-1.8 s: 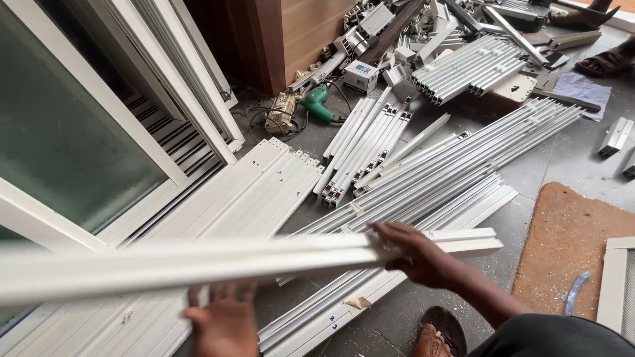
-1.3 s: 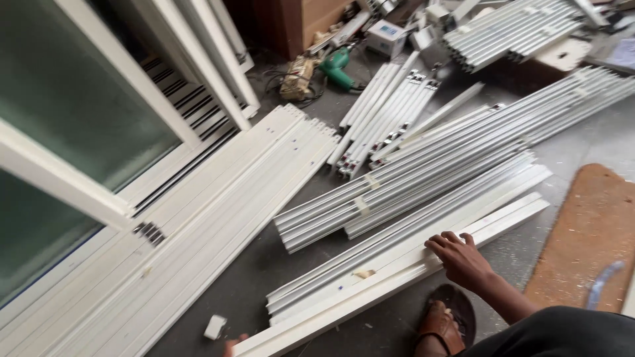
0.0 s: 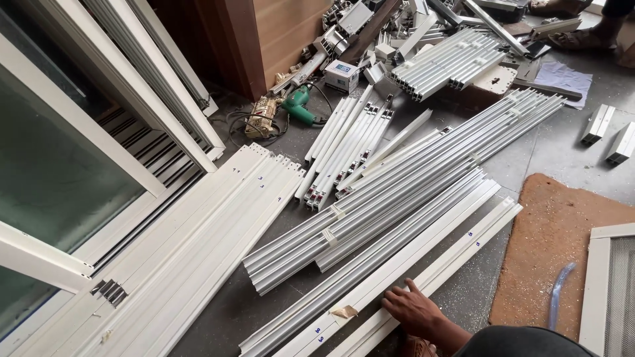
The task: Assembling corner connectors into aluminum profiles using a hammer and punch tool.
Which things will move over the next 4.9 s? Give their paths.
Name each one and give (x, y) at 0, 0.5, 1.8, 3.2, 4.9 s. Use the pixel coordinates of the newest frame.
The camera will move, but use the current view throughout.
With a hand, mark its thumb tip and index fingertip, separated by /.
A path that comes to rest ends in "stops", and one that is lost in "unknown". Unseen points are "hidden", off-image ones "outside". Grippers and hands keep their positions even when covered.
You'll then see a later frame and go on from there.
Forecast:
white aluminum profile with tape scrap: (382, 279) (381, 287) (347, 305) (389, 301) (389, 301)
white grooved aluminum profile: (367, 262) (367, 262) (367, 262) (387, 261) (333, 299)
right hand: (404, 313)/(389, 302) (405, 257)/(400, 278) (385, 296)/(370, 273) (395, 248)/(385, 259) (385, 296)/(367, 263)

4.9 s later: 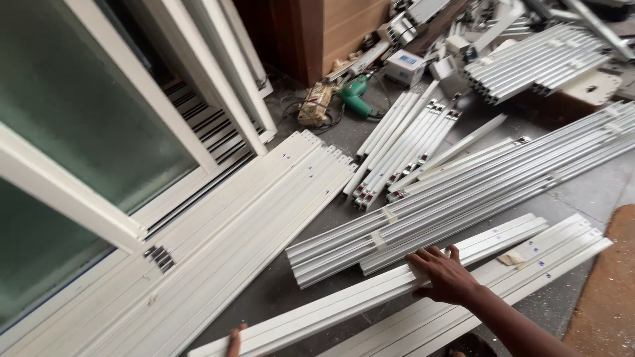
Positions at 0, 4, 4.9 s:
white grooved aluminum profile: (372, 290) (410, 266) (410, 266)
small metal connector piece: hidden outside (238, 341)

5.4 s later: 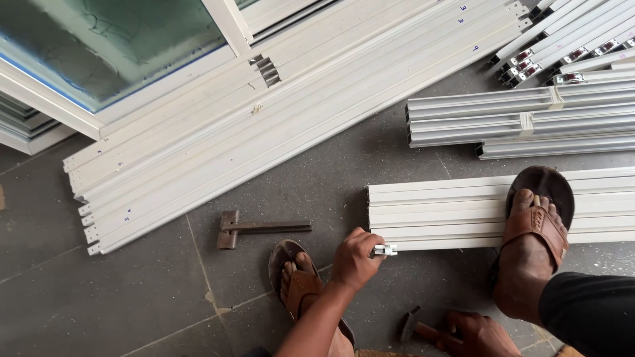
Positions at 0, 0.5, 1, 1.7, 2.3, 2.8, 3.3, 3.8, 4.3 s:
small metal connector piece: (384, 250) (384, 261) (381, 261) (380, 259) (377, 259) (375, 261) (374, 268) (373, 263) (379, 246)
small wooden-handled hammer: (427, 331) (425, 339) (427, 340) (428, 339) (445, 330) (427, 281) (413, 274) (432, 270) (434, 273)
right hand: (443, 344)/(455, 335) (441, 351)/(454, 342) (441, 353)/(454, 343) (442, 356)/(456, 343) (457, 347)/(461, 334) (455, 321)/(440, 278) (456, 309)/(428, 268) (454, 312)/(443, 271) (455, 313)/(447, 274)

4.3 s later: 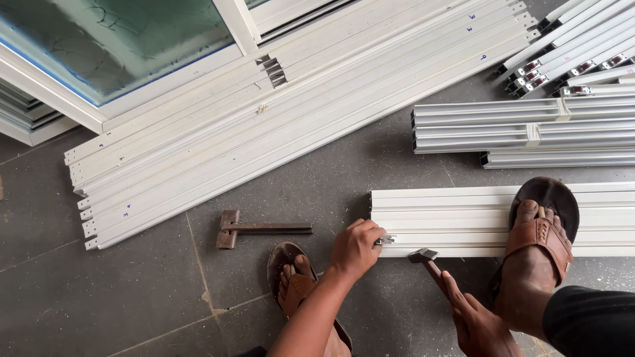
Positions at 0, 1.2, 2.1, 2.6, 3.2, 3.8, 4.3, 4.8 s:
small metal connector piece: (383, 240) (383, 238) (382, 240) (386, 245) (386, 225) stops
small wooden-handled hammer: (435, 272) (435, 271) (419, 249) (433, 249) (435, 248) (434, 248) (428, 244) (421, 232)
left hand: (379, 242)/(383, 233) (378, 242)/(380, 233) (379, 243)/(382, 233) (378, 244)/(381, 238) (377, 228)/(380, 219) (375, 229)/(377, 220) stops
right hand: (454, 312)/(448, 273) (455, 310)/(447, 269) (443, 288)/(430, 243) (454, 291)/(446, 246) (451, 288)/(446, 243) (451, 288)/(445, 243) (450, 282)/(441, 238) (443, 272)/(431, 227)

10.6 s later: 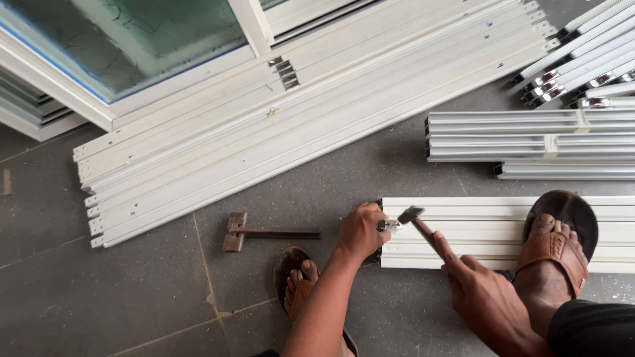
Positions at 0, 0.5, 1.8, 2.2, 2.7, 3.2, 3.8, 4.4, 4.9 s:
small metal connector piece: (389, 225) (389, 224) (394, 212) (393, 211) (394, 209) (388, 214) (394, 202) stops
small wooden-handled hammer: (426, 232) (439, 237) (440, 243) (440, 242) (441, 225) (423, 227) (441, 233) stops
left hand: (385, 229)/(384, 219) (387, 227)/(385, 219) (389, 216)/(390, 207) (389, 215)/(389, 207) (391, 214)/(390, 206) (390, 218)/(389, 207) (396, 205)/(393, 195) (385, 205)/(385, 200) (393, 208)/(393, 195)
right hand: (447, 277)/(437, 230) (458, 281)/(451, 232) (456, 284)/(452, 241) (455, 282)/(452, 240) (454, 268)/(452, 221) (441, 267)/(435, 222) (456, 274)/(454, 232) stops

